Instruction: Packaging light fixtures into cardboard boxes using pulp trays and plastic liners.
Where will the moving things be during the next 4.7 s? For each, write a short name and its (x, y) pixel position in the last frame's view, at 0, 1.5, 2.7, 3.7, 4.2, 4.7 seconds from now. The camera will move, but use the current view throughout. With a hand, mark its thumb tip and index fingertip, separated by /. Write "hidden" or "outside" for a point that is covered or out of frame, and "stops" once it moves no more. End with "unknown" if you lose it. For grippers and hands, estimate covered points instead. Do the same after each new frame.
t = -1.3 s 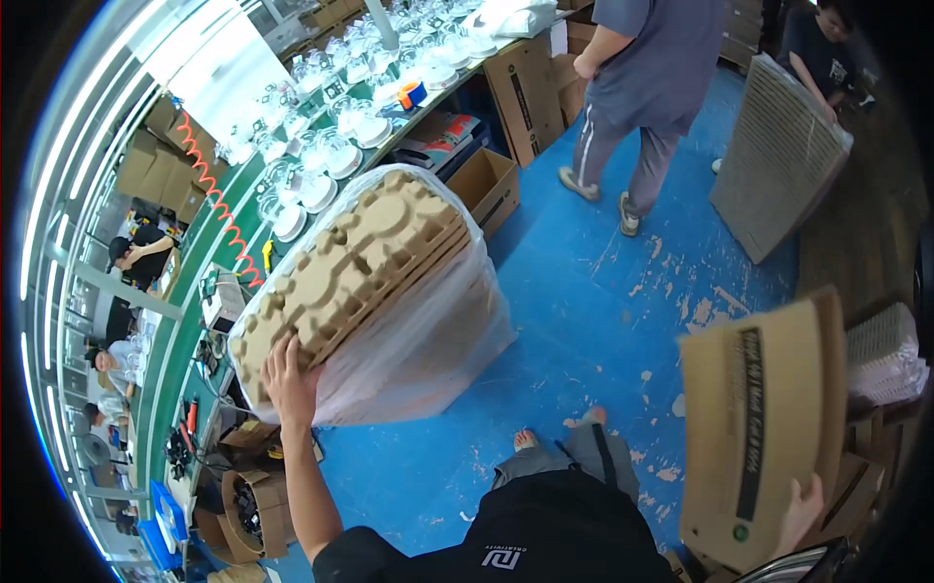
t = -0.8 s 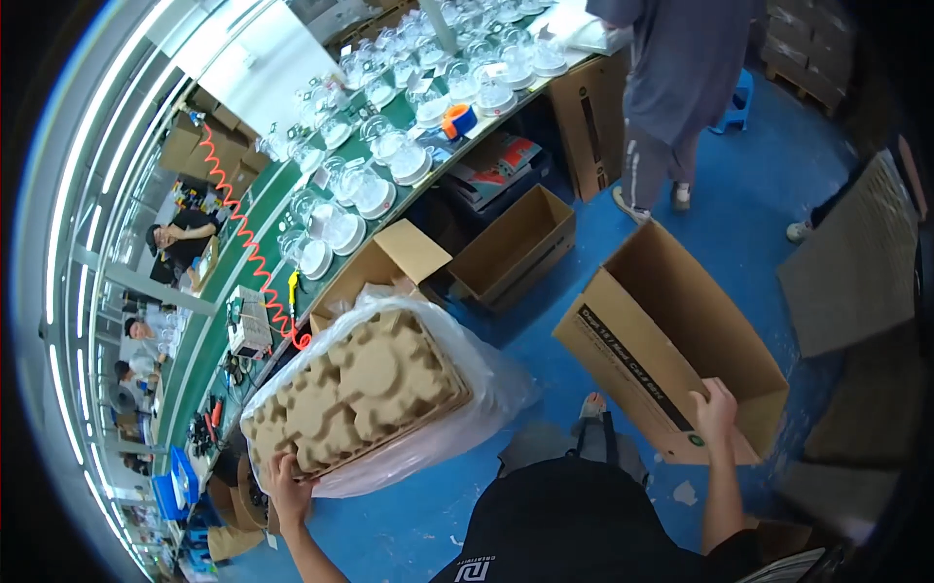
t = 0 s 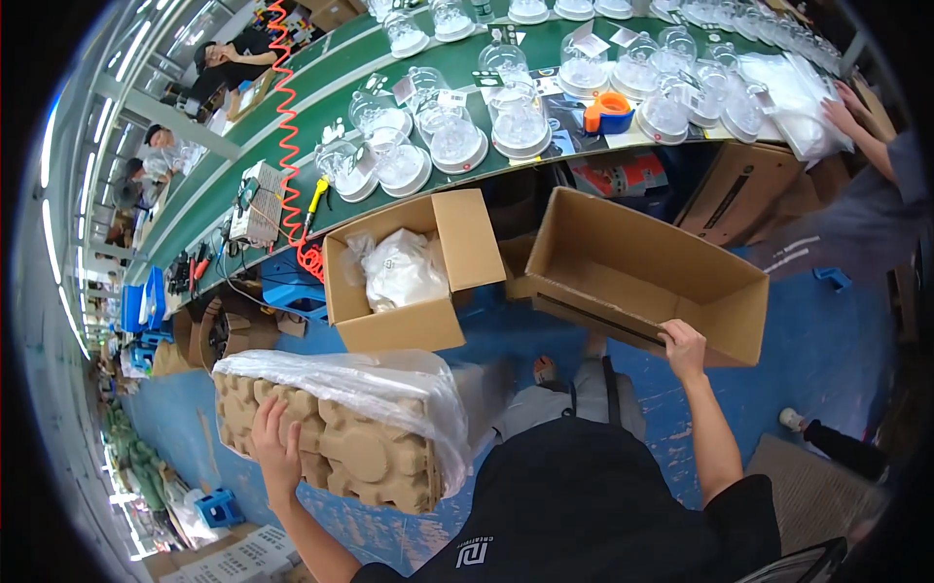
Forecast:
stack of pulp trays in plastic bag: (358, 423) (328, 409) (344, 420) (335, 409) (328, 405) (335, 416)
long open cardboard box: (647, 280) (531, 237) stops
single molded pulp tray: (328, 442) (301, 423) (306, 439) (307, 426) stops
left hand: (295, 424)/(282, 404) (310, 476)/(312, 474) (343, 514)/(340, 496) (432, 466)/(414, 479) (444, 475)/(414, 488) (450, 486)/(416, 497)
right hand: (663, 333)/(665, 328) (423, 506)/(395, 513) (410, 454)/(355, 407) (443, 499)/(427, 504) (437, 501)/(417, 516) (435, 435)/(373, 409)

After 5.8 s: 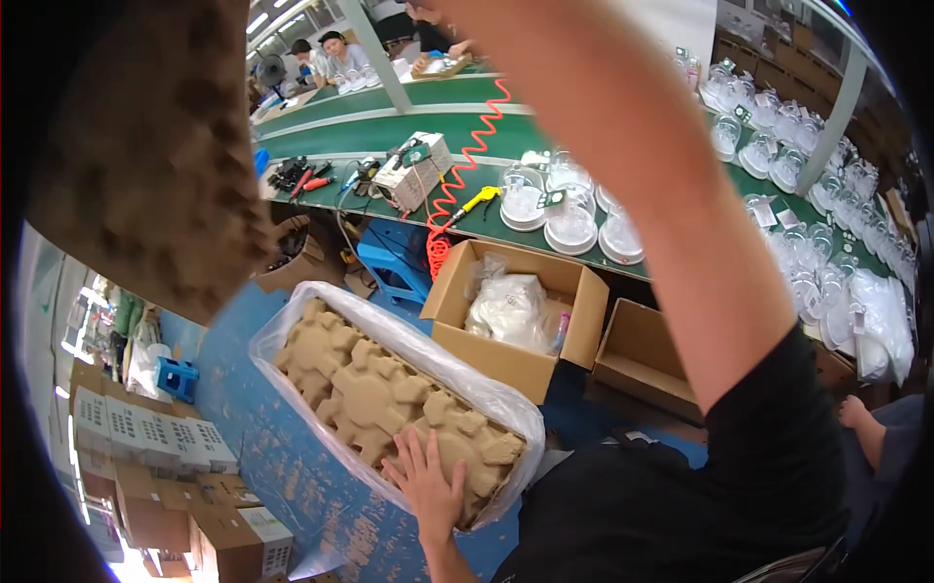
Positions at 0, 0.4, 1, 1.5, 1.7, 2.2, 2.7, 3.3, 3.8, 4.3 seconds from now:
single molded pulp tray: (599, 212) (663, 150) (693, 368) (684, 369) (681, 369) (673, 373) (684, 380) (680, 384) (676, 381) (671, 400)
left hand: (461, 465)/(431, 435) (401, 414)/(369, 380) (604, 325)/(598, 328) (599, 338)/(589, 330) (601, 339)/(594, 330) (592, 341)/(588, 336) (601, 366)/(599, 335) (614, 373)/(599, 343) (608, 398)/(609, 385) (609, 392)/(603, 376)

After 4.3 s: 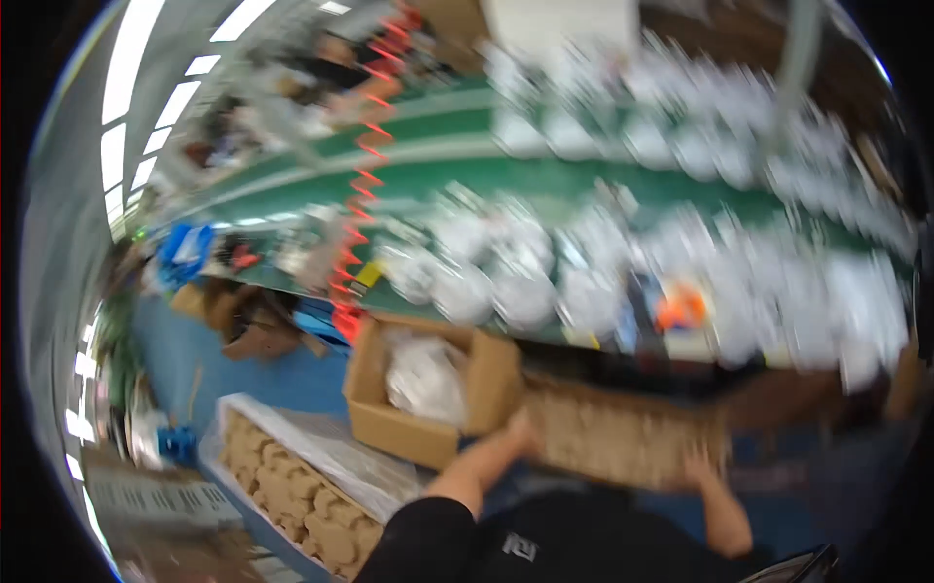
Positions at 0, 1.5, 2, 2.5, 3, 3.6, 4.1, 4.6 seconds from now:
long open cardboard box: (620, 430) (620, 430) (620, 430) (610, 425) (640, 441) (634, 447) (629, 468) (629, 465)
single molded pulp tray: (620, 437) (593, 486) (577, 469) (622, 440) stops
left hand: (542, 446)/(534, 429) (544, 477)/(534, 447) (552, 470)/(542, 441) (504, 433)/(488, 407) (530, 437)/(526, 415) (531, 450)/(529, 445) (508, 527)/(502, 521) (498, 485)/(500, 481)
right hand: (665, 480)/(675, 456) (637, 488)/(640, 482) (656, 468)/(657, 465) (712, 447)/(730, 426) (732, 463)/(739, 454) (737, 481)/(741, 475) (753, 462)/(759, 458) (746, 456)/(753, 443)

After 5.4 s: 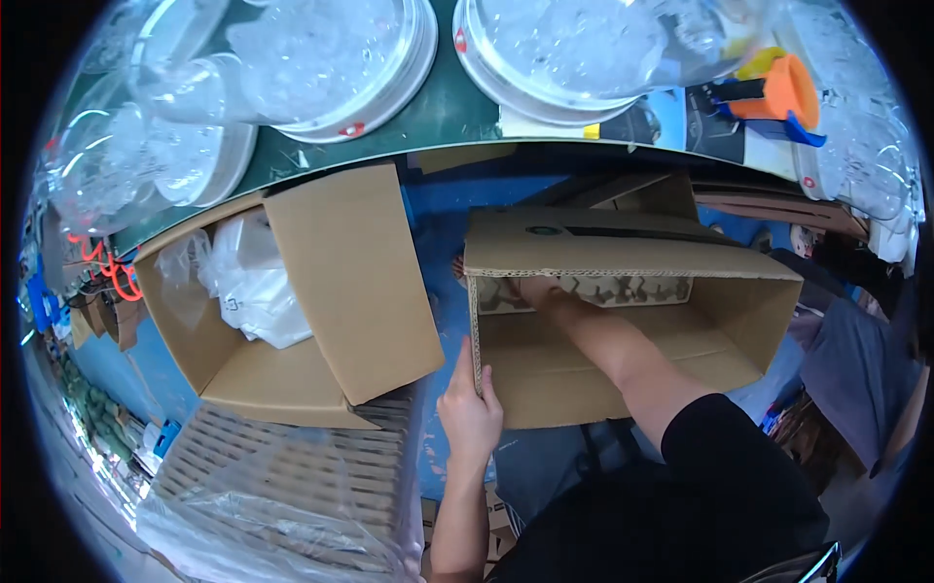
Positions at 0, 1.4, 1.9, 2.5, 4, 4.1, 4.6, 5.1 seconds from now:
long open cardboard box: (620, 313) (700, 320) stops
single molded pulp tray: (598, 291) (630, 280) stops
clear plastic liner: hidden hidden hidden (794, 464) (757, 436) (765, 435) (768, 375) (746, 382)
left hand: (487, 366)/(466, 336) (637, 582)/outside (664, 512)/(683, 519) (516, 329)/(483, 307) (411, 381)/(389, 371) (369, 323)/(360, 328) (521, 356)/(526, 311) (499, 411)/(487, 302)
right hand: (506, 272)/(507, 255) (663, 471)/(659, 506) (765, 483)/(780, 498) (815, 315)/(821, 304) (810, 346)/(841, 321) (814, 329)/(843, 301) (784, 344)/(808, 317) (793, 350)/(815, 294)

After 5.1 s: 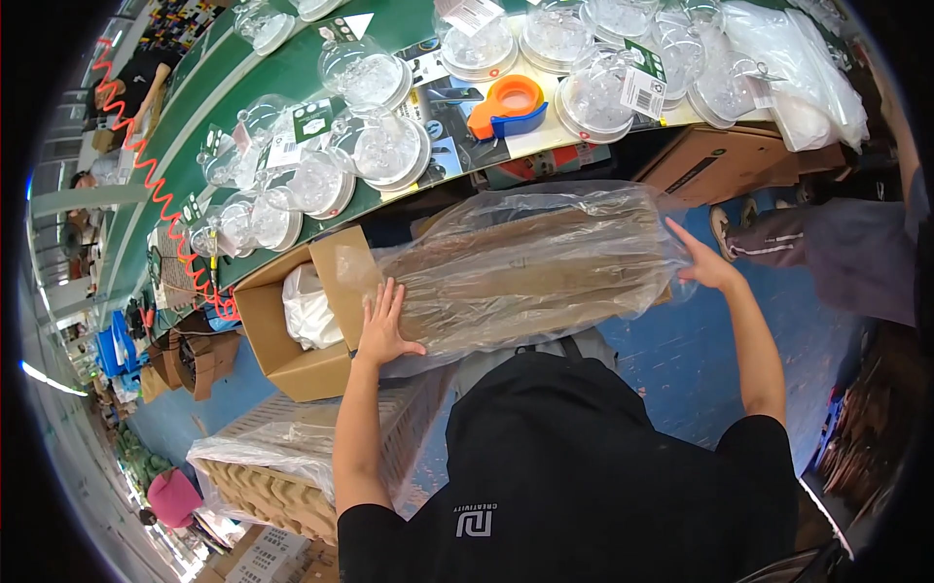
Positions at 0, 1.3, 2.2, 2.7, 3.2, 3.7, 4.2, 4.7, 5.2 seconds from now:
clear plastic liner: (522, 274) (535, 281) (505, 273) (440, 295) (440, 295) (440, 295) (440, 295) (440, 295) (461, 273)
clear dome light with white base and tag: (385, 150) (385, 150) (385, 150) (390, 145) (456, 146) (602, 250) (602, 256) (519, 262) (508, 269)
left hand: (426, 354)/(401, 283) (469, 289)/(462, 281) (466, 322)/(468, 319) (425, 257)/(434, 250) (349, 229)/(343, 222) (559, 429)/(507, 431) (562, 426)/(523, 431) (464, 317)/(463, 315) (469, 313)/(473, 306)
right hand: (682, 271)/(669, 214) (614, 264)/(623, 256) (534, 266)/(530, 258) (344, 135)/(357, 111) (530, 98)/(522, 91) (689, 175)/(669, 193) (695, 188)/(674, 191) (530, 268)/(519, 259) (505, 277)/(500, 262)

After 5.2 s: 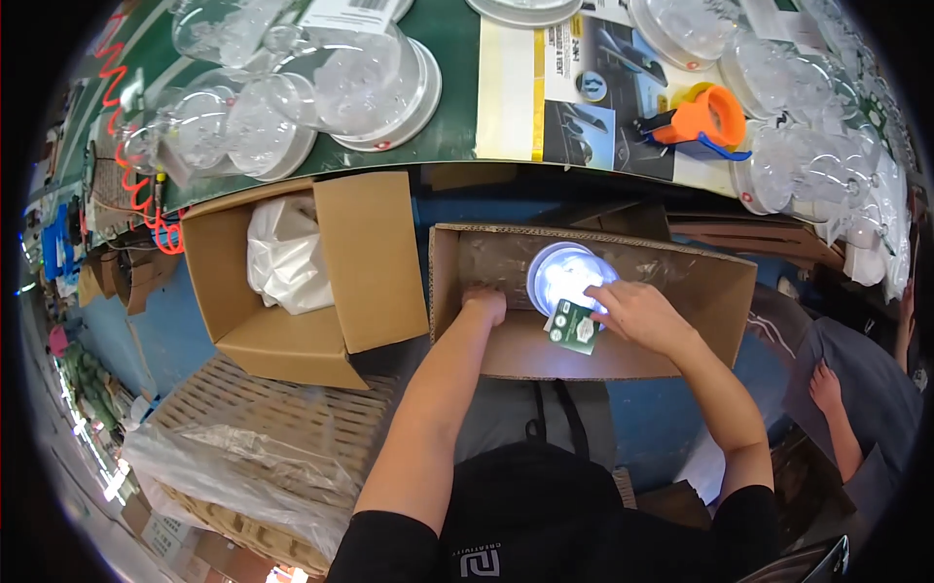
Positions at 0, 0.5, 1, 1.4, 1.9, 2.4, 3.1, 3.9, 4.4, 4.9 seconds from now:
clear plastic liner: (511, 270) (487, 285) (530, 290) (529, 292) (616, 282) stops
clear dome light with white base and tag: (572, 284) (539, 287) (581, 297) (586, 301) (548, 298) (512, 279) (515, 271) (511, 266) (499, 266) (496, 281)
left hand: (496, 312)/(498, 302) (485, 297)/(484, 288) (517, 290)/(519, 275) (517, 239)/(516, 227) (477, 250)/(484, 251) (498, 324)/(496, 316) (477, 329)/(468, 324) (466, 332)/(463, 325) (476, 323)/(481, 313) (486, 335)/(495, 319)
right hand: (597, 317)/(595, 296) (575, 290)/(575, 276) (623, 303)/(626, 289) (621, 306)/(624, 293) (588, 312)/(588, 299) (560, 276)/(565, 265) (552, 275)/(559, 266) (551, 266)/(559, 259) (516, 289)/(514, 277) (508, 293)/(499, 284)

